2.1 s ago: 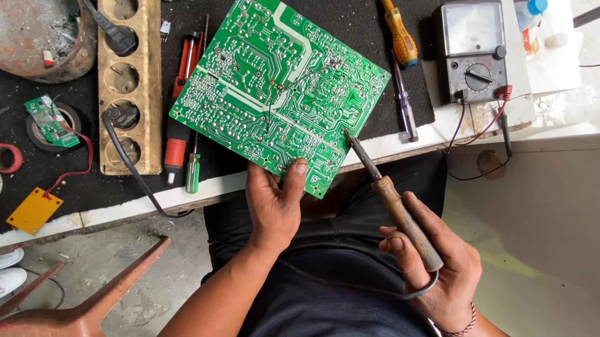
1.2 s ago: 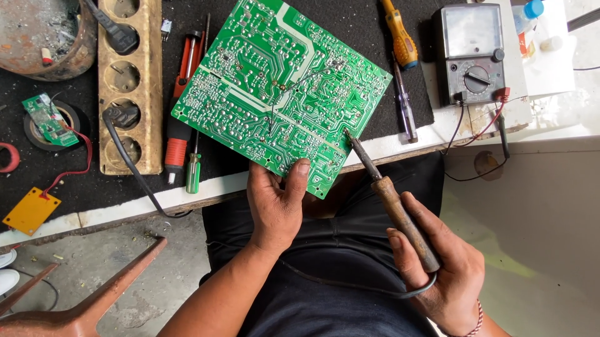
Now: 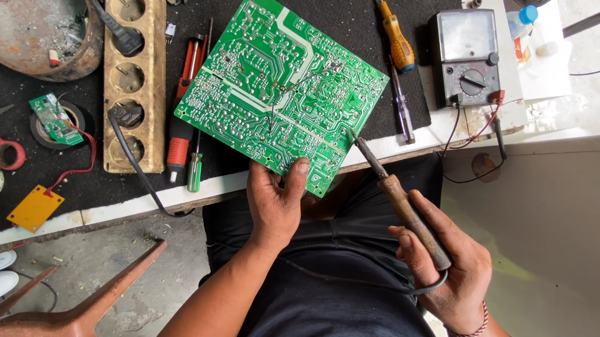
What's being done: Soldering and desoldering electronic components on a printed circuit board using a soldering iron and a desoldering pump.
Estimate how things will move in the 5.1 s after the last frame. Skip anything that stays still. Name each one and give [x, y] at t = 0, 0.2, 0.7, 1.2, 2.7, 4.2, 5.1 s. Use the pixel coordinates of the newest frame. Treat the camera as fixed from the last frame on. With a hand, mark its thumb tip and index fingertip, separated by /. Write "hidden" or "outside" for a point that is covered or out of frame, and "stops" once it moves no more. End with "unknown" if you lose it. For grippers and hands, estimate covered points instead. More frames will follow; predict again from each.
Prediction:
wooden-handled soldering iron: [399, 198] [394, 200] [394, 199] [395, 199] [377, 205] [390, 200] [392, 198]
right hand: [407, 233]/[415, 194] [403, 233]/[409, 194] [402, 234]/[410, 193] [403, 231]/[412, 193] [376, 244]/[395, 206] [399, 234]/[408, 194] [399, 233]/[408, 193]

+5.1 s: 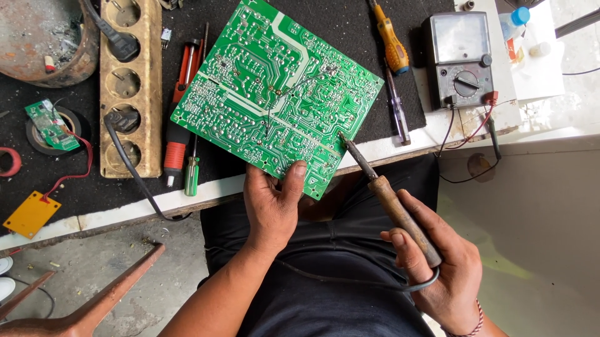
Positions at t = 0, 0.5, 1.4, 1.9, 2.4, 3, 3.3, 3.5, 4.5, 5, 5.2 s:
right hand: [395, 234]/[404, 194] [403, 230]/[407, 191] [405, 230]/[408, 192] [405, 230]/[409, 191] [389, 238]/[400, 198] [393, 241]/[403, 201] [395, 241]/[413, 202] [397, 238]/[411, 205] [395, 231]/[403, 202] [395, 229]/[403, 201] [400, 234]/[409, 204]

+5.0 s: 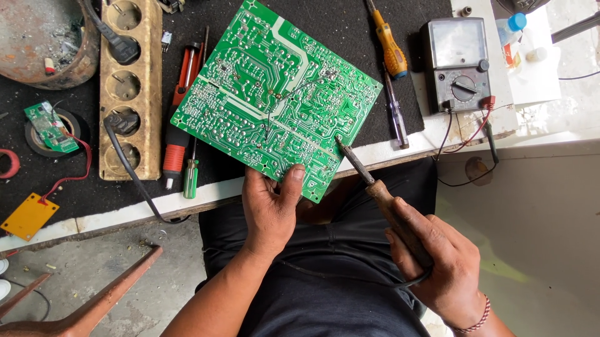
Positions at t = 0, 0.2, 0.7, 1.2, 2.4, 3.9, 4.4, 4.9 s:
large green circuit board: [277, 98] [277, 98] [277, 99] [276, 98] [277, 99] [319, 97] stops
wooden-handled soldering iron: [384, 203] [389, 205] [385, 203] [384, 202] [390, 198] [412, 213] [398, 211] [396, 212]
left hand: [298, 171]/[280, 149] [299, 172]/[279, 149] [300, 172]/[280, 149] [299, 172]/[281, 151] [299, 172]/[281, 150] [274, 127]/[286, 106] stops
right hand: [393, 233]/[400, 205] [398, 238]/[407, 207] [393, 237]/[403, 207] [394, 232]/[402, 204] [400, 235]/[406, 195] [437, 250]/[435, 211] [422, 244]/[420, 206] [417, 246]/[417, 209]

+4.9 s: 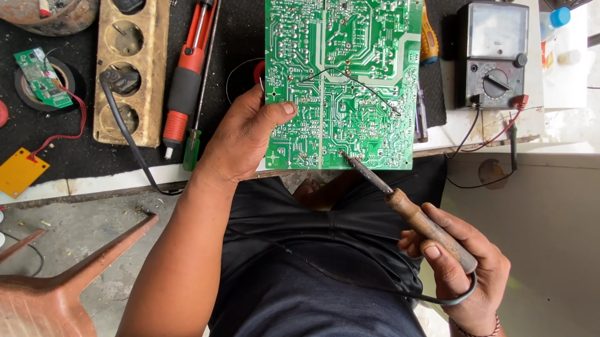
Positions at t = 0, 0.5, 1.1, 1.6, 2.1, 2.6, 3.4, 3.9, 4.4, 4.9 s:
wooden-handled soldering iron: [407, 209] [411, 206] [413, 200] [417, 199] [418, 202] [408, 209] [381, 229] [397, 223] [385, 228] [381, 229]
right hand: [425, 246]/[429, 208] [428, 239]/[430, 205] [433, 238]/[435, 201] [435, 235]/[437, 198] [438, 235]/[440, 199] [422, 248]/[429, 209] [380, 273]/[399, 235] [404, 264]/[418, 226] [386, 272]/[404, 233] [381, 271]/[401, 235]

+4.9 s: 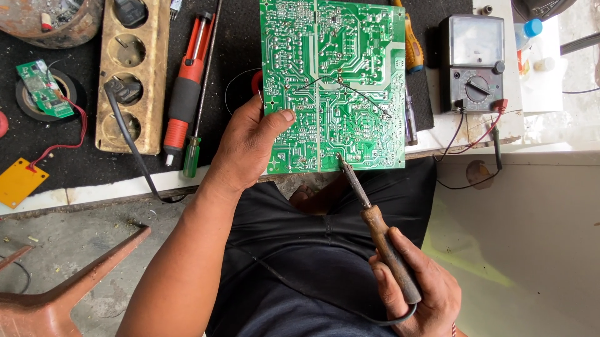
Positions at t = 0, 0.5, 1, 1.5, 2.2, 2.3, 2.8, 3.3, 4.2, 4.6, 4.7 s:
large green circuit board: [334, 85] [334, 84] [334, 88] [344, 91] stops
wooden-handled soldering iron: [378, 227] [380, 224] [403, 220] [426, 203] [409, 180] [408, 179] [410, 177] [412, 175] [409, 186] [399, 212] [395, 216]
right hand: [379, 269]/[396, 233] [384, 266]/[399, 231] [410, 261]/[425, 222] [469, 239]/[451, 198] [455, 195]/[430, 173] [453, 194]/[429, 172] [453, 189]/[431, 167] [455, 188]/[432, 166] [449, 202]/[428, 177] [423, 240]/[420, 210] [417, 249]/[416, 217]

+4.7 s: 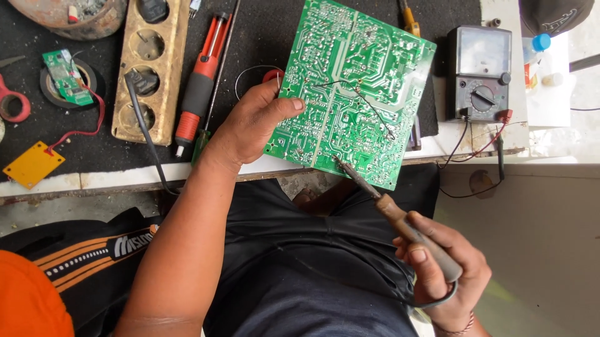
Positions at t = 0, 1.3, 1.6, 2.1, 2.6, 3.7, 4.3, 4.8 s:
large green circuit board: [350, 92] [323, 84] stops
wooden-handled soldering iron: [395, 215] [399, 219] [398, 218] [393, 218] [394, 218] [403, 216] [393, 222] [386, 225]
left hand: [297, 102]/[317, 89] [291, 130]/[294, 110] stops
right hand: [414, 248]/[415, 218] [408, 255]/[417, 228] [407, 253]/[416, 226] [403, 252]/[414, 227] [404, 251]/[414, 228] [418, 248]/[424, 221] [392, 264]/[413, 227] [383, 266]/[406, 235]

